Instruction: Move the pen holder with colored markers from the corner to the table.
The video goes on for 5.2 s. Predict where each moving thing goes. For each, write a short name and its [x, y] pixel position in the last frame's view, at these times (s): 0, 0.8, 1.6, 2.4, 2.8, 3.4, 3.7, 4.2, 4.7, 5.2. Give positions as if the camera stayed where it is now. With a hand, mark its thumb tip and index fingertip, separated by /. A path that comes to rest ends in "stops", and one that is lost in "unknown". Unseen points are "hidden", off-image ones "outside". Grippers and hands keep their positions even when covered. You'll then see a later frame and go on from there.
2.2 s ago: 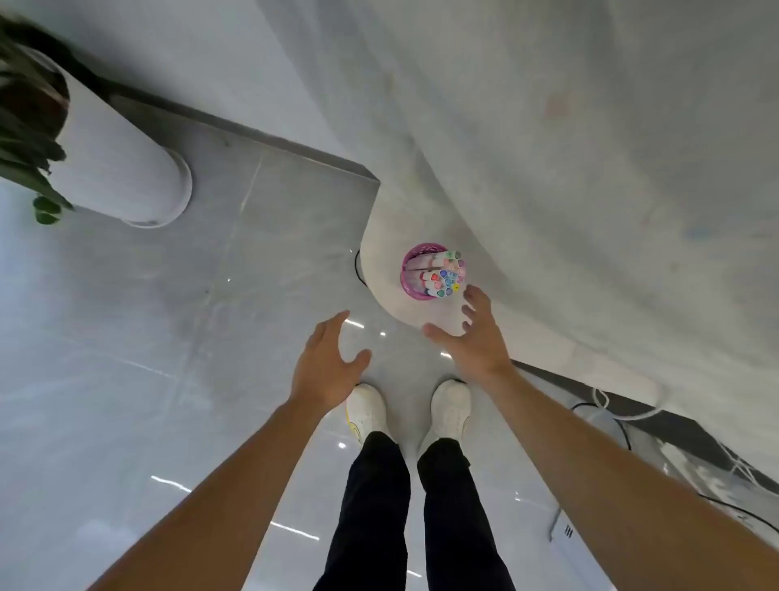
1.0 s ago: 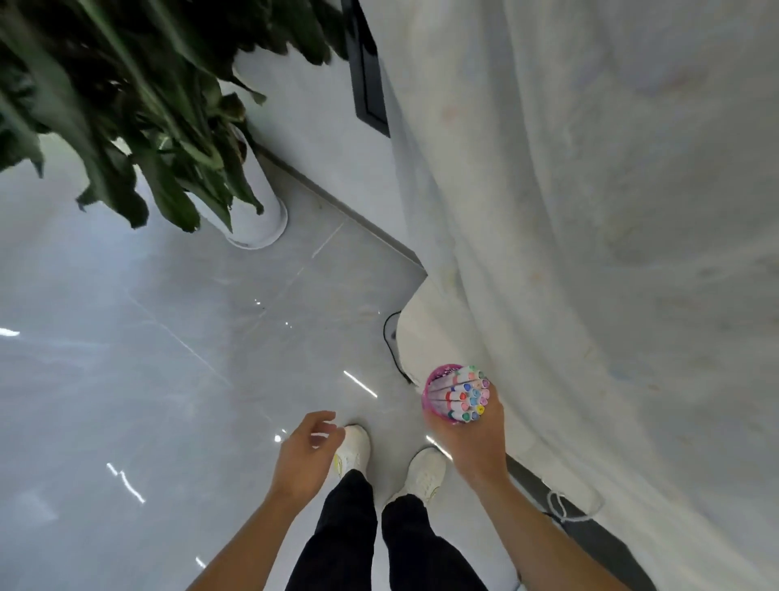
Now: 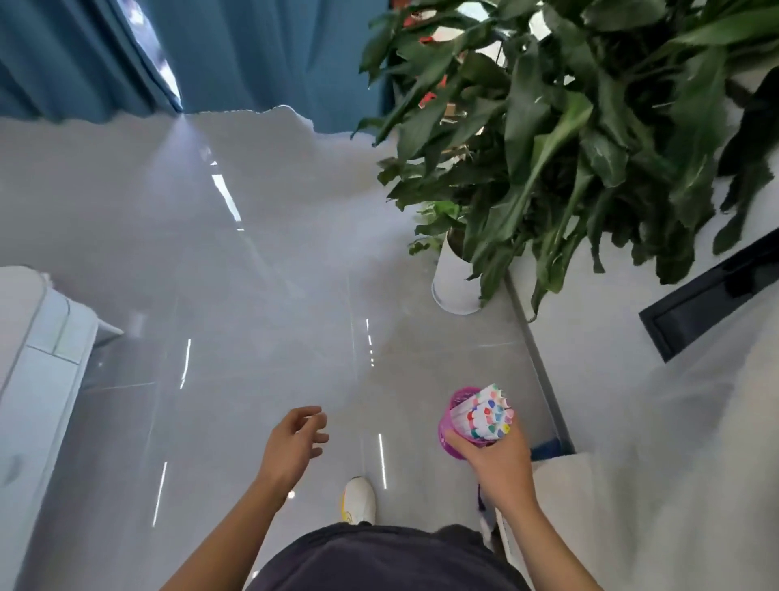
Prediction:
magenta pen holder: [464, 423] [393, 257] [319, 159] [253, 71] [226, 39] [145, 19] [94, 1] outside outside outside
bunch of colored markers: [483, 414] [404, 246] [328, 149] [259, 60] [229, 29] [147, 9] outside outside outside outside
left hand: [320, 417]/[323, 412] [293, 286]/[295, 285] [244, 182]/[246, 182] [190, 108]/[194, 108] [172, 82]/[173, 83] [91, 58]/[94, 61] [50, 46]/[52, 49] outside outside outside
right hand: [442, 438]/[484, 404] [377, 270]/[405, 242] [308, 170]/[328, 154] [253, 86]/[256, 67] [222, 47]/[230, 39] [142, 26]/[149, 20] [97, 11]/[97, 3] [20, 1]/outside outside outside

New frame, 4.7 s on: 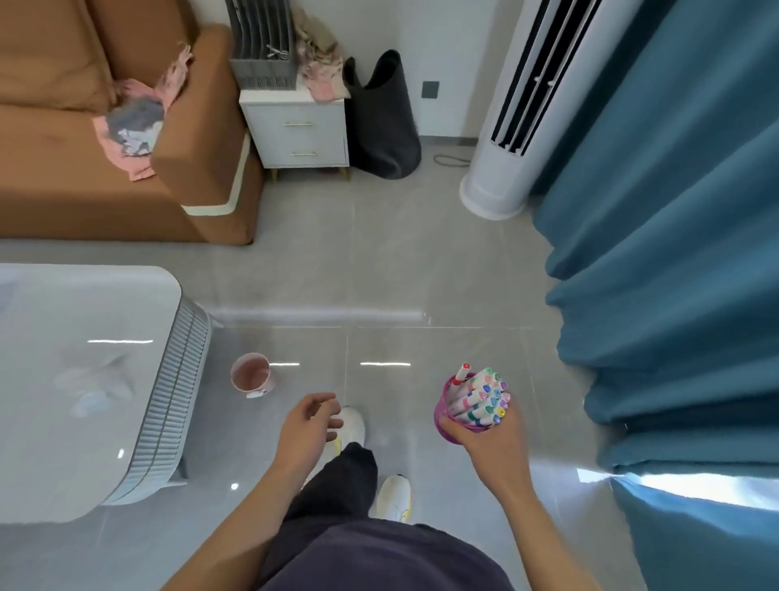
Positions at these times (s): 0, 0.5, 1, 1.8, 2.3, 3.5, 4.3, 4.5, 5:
magenta pen holder: [458, 412] [395, 257] [333, 177] [256, 117] [153, 101] outside outside outside outside
bunch of colored markers: [478, 397] [406, 245] [340, 165] [255, 110] [151, 94] outside outside outside outside
left hand: [332, 409]/[336, 400] [289, 274]/[294, 271] [252, 211]/[255, 212] [201, 165]/[201, 167] [128, 172]/[128, 174] outside outside outside outside
right hand: [444, 426]/[468, 398] [380, 268]/[405, 243] [321, 186]/[339, 164] [255, 128]/[254, 118] [156, 114]/[150, 102] outside outside outside outside

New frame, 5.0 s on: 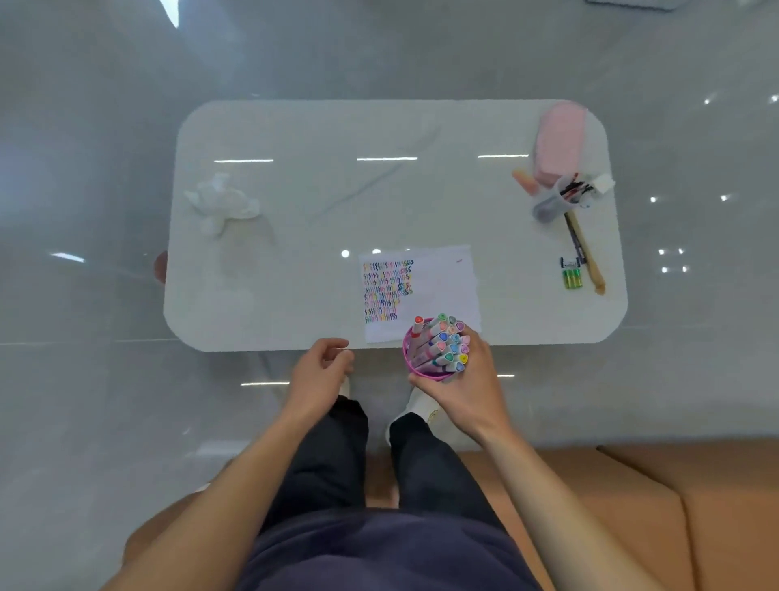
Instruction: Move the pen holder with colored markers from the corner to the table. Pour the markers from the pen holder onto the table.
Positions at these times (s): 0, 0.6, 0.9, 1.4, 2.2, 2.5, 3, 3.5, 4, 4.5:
magenta pen holder: [432, 352] [368, 328] [361, 325] [350, 344] [303, 317] [299, 321] [300, 319] [294, 309] [279, 294] [275, 290]
bunch of colored markers: [441, 344] [370, 319] [365, 316] [354, 343] [308, 323] [300, 315] [296, 316] [326, 298] [333, 284] [322, 289]
left hand: [347, 355]/[349, 345] [359, 354]/[349, 313] [373, 340]/[349, 309] [366, 359]/[342, 333] [325, 330]/[307, 309] [322, 335]/[306, 319] [319, 329]/[293, 306] [312, 324]/[285, 302] [296, 310]/[265, 290] [291, 304]/[259, 285]
right hand: [411, 379]/[435, 332] [352, 347]/[369, 304] [348, 342]/[366, 302] [340, 364]/[352, 330] [301, 315]/[305, 310] [293, 308]/[301, 303] [281, 303]/[287, 294] [337, 269]/[339, 272] [346, 260]/[350, 266] [334, 265]/[342, 260]

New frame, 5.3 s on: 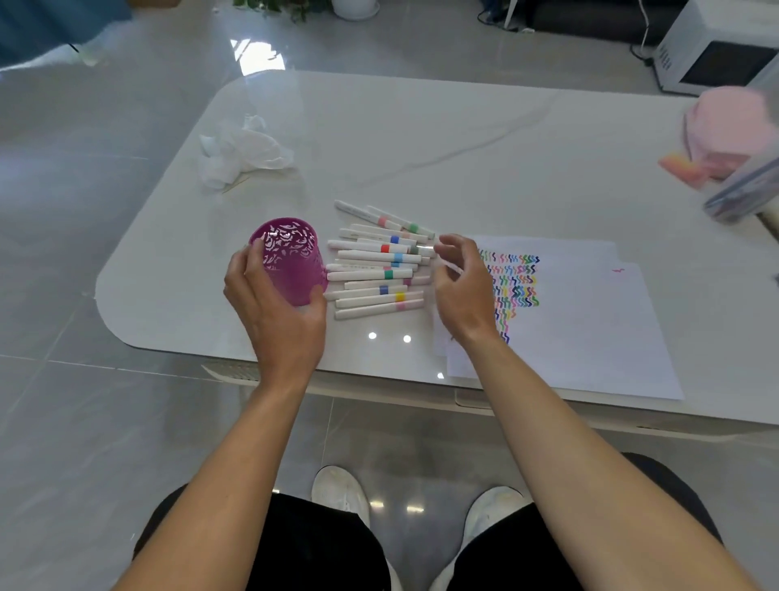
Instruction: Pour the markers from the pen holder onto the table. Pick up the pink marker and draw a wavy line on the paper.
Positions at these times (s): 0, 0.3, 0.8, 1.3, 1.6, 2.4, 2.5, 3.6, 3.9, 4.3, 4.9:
pink marker: [380, 310] [380, 310] [380, 310] [412, 313] [411, 303] [500, 317] [505, 322] [527, 307] [531, 320] [523, 321] [521, 324]
white marker cap: [414, 303] [414, 303] [414, 303] [418, 312] [416, 299] [466, 303] [471, 311] hidden hidden hidden hidden
paper with colorful squiggles: [557, 324] [564, 322] [555, 313] [540, 308] [537, 309] stops
left hand: [316, 287]/[257, 243] [313, 286]/[252, 241] [395, 321]/[403, 302] [404, 314]/[404, 306] [401, 309]/[407, 289] [488, 320]/[479, 312] [487, 328]/[484, 319] [503, 292]/[500, 323] [513, 305]/[513, 330] [514, 308]/[501, 339] [506, 311]/[498, 338]
right hand: [441, 265]/[441, 240] [477, 305]/[473, 283] [472, 331]/[472, 318] [487, 338]/[496, 316] [488, 337]/[498, 308] [502, 327]/[503, 318] [508, 329]/[509, 321] [508, 309]/[510, 315] [516, 322]/[528, 332] [516, 323]/[508, 331] [507, 324]/[504, 336]

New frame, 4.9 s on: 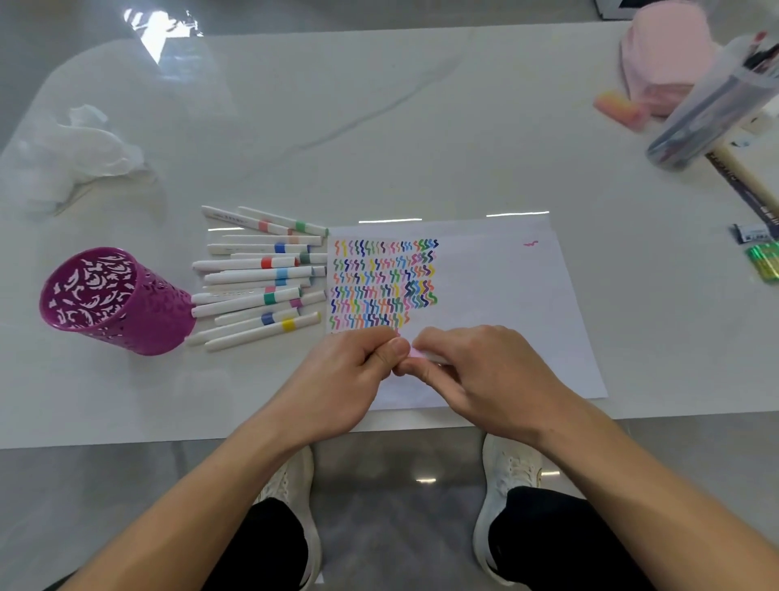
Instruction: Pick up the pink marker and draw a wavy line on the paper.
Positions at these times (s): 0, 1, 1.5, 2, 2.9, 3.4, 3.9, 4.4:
pink marker: [422, 353] [420, 350] [419, 350] [450, 312] [463, 307] [473, 317] [469, 321] [466, 323]
left hand: [405, 336]/[396, 376] [402, 334]/[392, 370] [402, 333]/[393, 369] [384, 316]/[393, 343] [381, 336]/[384, 323] [389, 338]/[391, 323] [387, 336]/[388, 320] [389, 336]/[385, 306]
right hand: [404, 358]/[413, 363] [403, 352]/[443, 361] [402, 352]/[443, 361] [428, 313]/[469, 332] [436, 307]/[434, 287] [435, 306]/[447, 298] [431, 303]/[451, 309] [428, 304]/[452, 312]

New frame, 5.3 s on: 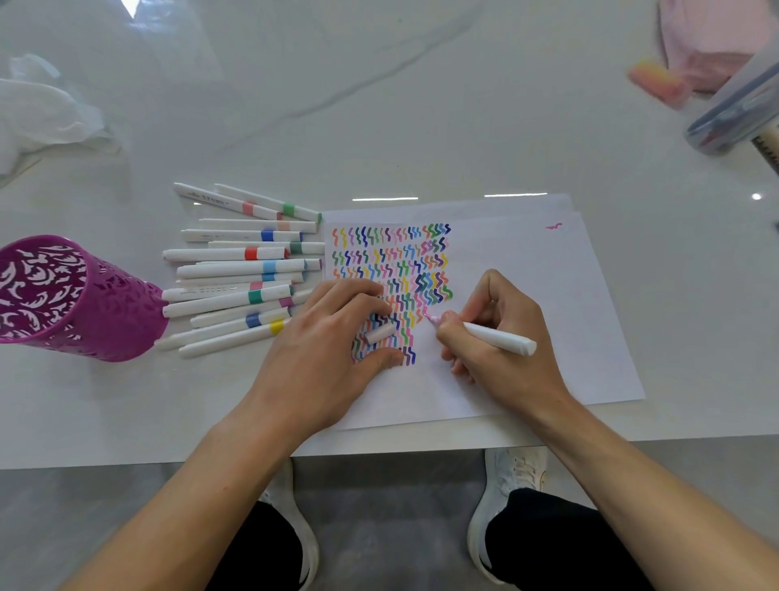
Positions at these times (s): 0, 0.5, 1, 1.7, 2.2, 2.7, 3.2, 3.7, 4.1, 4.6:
pink marker: [487, 335] [497, 330] [481, 299] [478, 305] [464, 308] [456, 309] [456, 311] [454, 291] [357, 287] [116, 268]
white marker cap: [381, 333] [380, 333] [370, 330] [380, 314] [386, 320] [389, 322] [390, 325] [385, 306] [316, 275] [75, 253]
paper with colorful squiggles: [470, 313] [471, 314] [454, 306] [471, 307] stops
left hand: [405, 352]/[391, 303] [399, 348]/[389, 303] [381, 343]/[375, 308] [380, 326]/[372, 309] [393, 325]/[395, 302] [384, 321]/[392, 307] [386, 323]/[397, 307] [400, 307]/[402, 296] [342, 282]/[338, 265] [95, 250]/[57, 192]
right hand: [440, 314]/[468, 325] [451, 304]/[474, 308] [456, 289]/[442, 294] [454, 298]/[453, 300] [440, 299]/[435, 309] [432, 305]/[426, 314] [431, 308]/[426, 314] [437, 292]/[425, 290] [465, 277]/[462, 284] [448, 294]/[449, 302]

